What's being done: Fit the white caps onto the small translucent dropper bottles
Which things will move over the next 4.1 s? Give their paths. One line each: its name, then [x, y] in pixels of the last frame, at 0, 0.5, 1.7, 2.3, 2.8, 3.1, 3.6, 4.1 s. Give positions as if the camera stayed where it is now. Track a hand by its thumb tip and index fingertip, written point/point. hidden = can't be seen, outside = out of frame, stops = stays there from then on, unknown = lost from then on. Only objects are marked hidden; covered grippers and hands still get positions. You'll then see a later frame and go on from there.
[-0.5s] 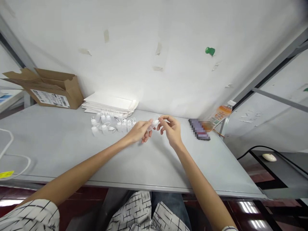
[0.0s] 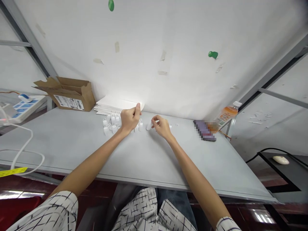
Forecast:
small white dropper cap: hidden hidden hidden hidden hidden [182, 125] [183, 123] [168, 127]
left hand: [139, 104]/[141, 116] [147, 113]/[144, 124] [160, 137]/[159, 141] [159, 133]/[157, 133] [158, 134]/[156, 137] [158, 135]/[157, 137] stops
right hand: [153, 120]/[152, 122] [146, 123]/[145, 122] [164, 123]/[163, 119] [158, 126]/[161, 125] [184, 121]/[184, 122] [180, 125]/[178, 126] [180, 122]/[179, 123] [164, 127]/[165, 129]

